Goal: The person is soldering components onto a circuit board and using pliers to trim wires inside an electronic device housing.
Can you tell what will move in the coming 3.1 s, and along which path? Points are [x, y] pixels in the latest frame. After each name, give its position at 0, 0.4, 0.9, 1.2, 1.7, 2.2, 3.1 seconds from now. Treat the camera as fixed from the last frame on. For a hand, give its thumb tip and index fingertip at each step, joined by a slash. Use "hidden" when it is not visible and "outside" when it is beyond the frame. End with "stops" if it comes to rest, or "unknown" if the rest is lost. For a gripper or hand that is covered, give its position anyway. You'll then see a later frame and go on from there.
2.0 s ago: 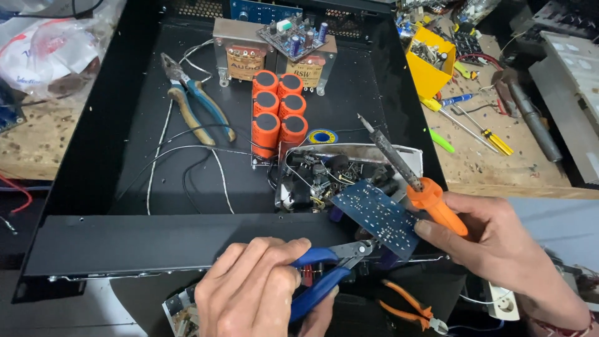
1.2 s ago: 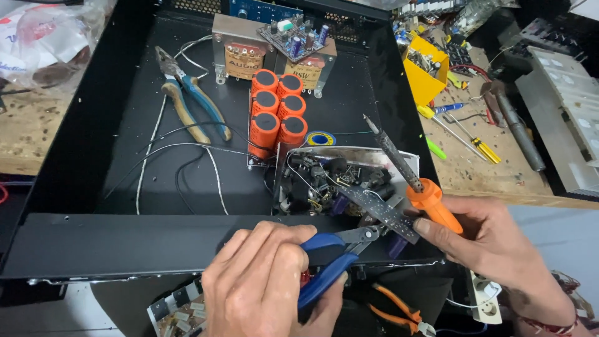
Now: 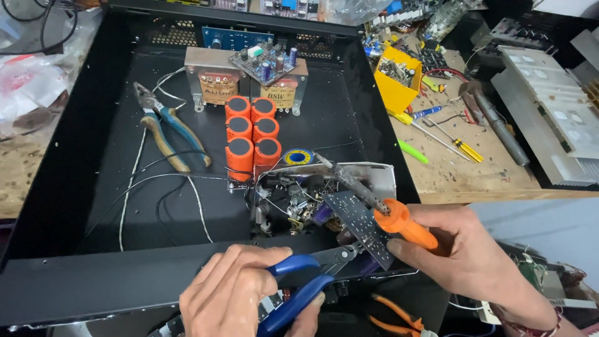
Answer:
orange-handled soldering iron: [384, 210] [379, 213] [415, 212] [429, 228] stops
blue-handled flush cutters: [311, 271] [311, 274] [293, 276] stops
small blue circuit board with purple capacitors: [358, 229] [356, 230] [345, 231] stops
left hand: [325, 281]/[275, 301] [325, 278]/[274, 304] [302, 282]/[251, 313] [301, 280]/[251, 309] [312, 291]/[260, 301] [311, 289]/[255, 306] [308, 309]/[256, 302]
right hand: [390, 245]/[385, 247] [387, 246]/[399, 253] [434, 235]/[419, 208] [462, 234]/[442, 201] [458, 230]/[438, 197] stops

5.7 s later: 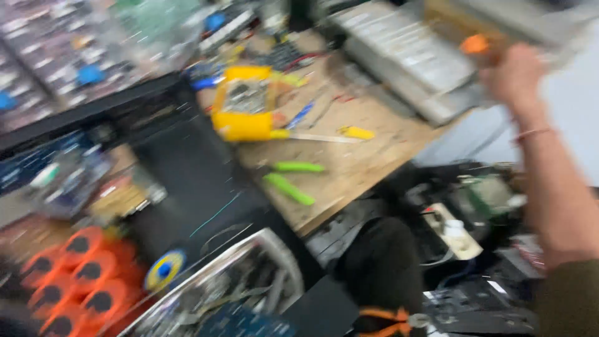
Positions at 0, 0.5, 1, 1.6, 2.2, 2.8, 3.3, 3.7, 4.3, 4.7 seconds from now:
small blue circuit board with purple capacitors: hidden hidden outside [199, 328] [190, 303] [206, 304] outside hidden hidden hidden

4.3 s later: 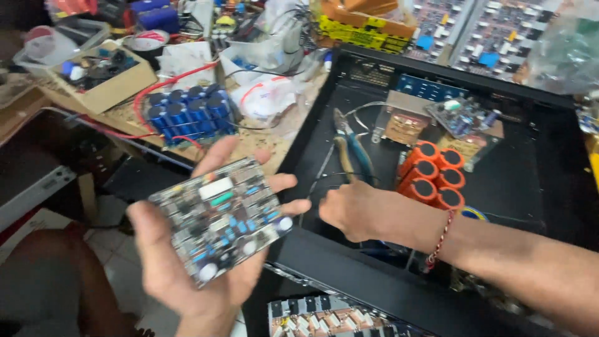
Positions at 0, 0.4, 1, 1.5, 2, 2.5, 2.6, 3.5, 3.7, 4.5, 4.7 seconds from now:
blue-handled flush cutters: [373, 247] [373, 247] [537, 220] [558, 198] [517, 166] [472, 218] [474, 219] [458, 226] [459, 226] [456, 234] [455, 233]
small blue circuit board with purple capacitors: [220, 219] [251, 211] [383, 190] [581, 182] [530, 152] [539, 133] [520, 144] [485, 146] [485, 146] stops
left hand: [142, 207]/[236, 142] [183, 195]/[265, 145] [335, 157]/[404, 151] [554, 119]/outside [505, 100]/[557, 112] [496, 105]/[560, 68] [482, 114]/[539, 80] [459, 123]/[488, 87] [459, 123]/[488, 87] [451, 123]/[500, 89] [452, 123]/[502, 88]
right hand: [348, 221]/[339, 218] [361, 198]/[352, 199] [596, 214]/[598, 221] outside [563, 196]/[562, 136] [494, 241]/[541, 179] [504, 239]/[554, 183] [490, 252]/[532, 197] [493, 248]/[530, 200] [485, 256]/[485, 205] [482, 256]/[481, 205]

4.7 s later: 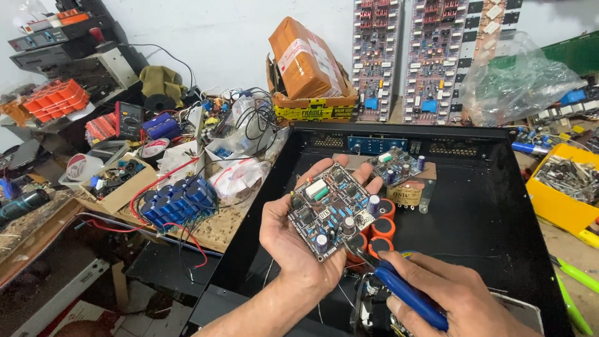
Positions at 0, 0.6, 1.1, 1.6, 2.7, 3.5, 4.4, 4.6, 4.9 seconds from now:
blue-handled flush cutters: [393, 280] [393, 281] [393, 281] [392, 276] [509, 180] [509, 260] outside outside outside
small blue circuit board with purple capacitors: [329, 210] [329, 212] [329, 212] [331, 211] [432, 214] [464, 276] outside outside outside
left hand: [290, 198]/[331, 164] [290, 199]/[331, 165] [292, 200]/[330, 167] [297, 194]/[335, 172] [361, 204]/[368, 216] [460, 278]/[465, 236] outside/[514, 307] outside/[525, 313] outside/[527, 326]
right hand: [390, 302]/[378, 253] [391, 303]/[376, 252] [395, 299]/[375, 257] [390, 297]/[376, 252] [467, 216]/[471, 186] [483, 284]/[481, 253] outside outside outside

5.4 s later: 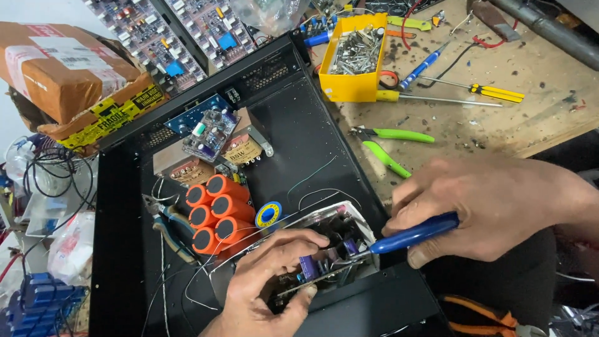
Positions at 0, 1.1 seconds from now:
right hand: [406, 264]/[392, 258] [406, 264]/[405, 259]

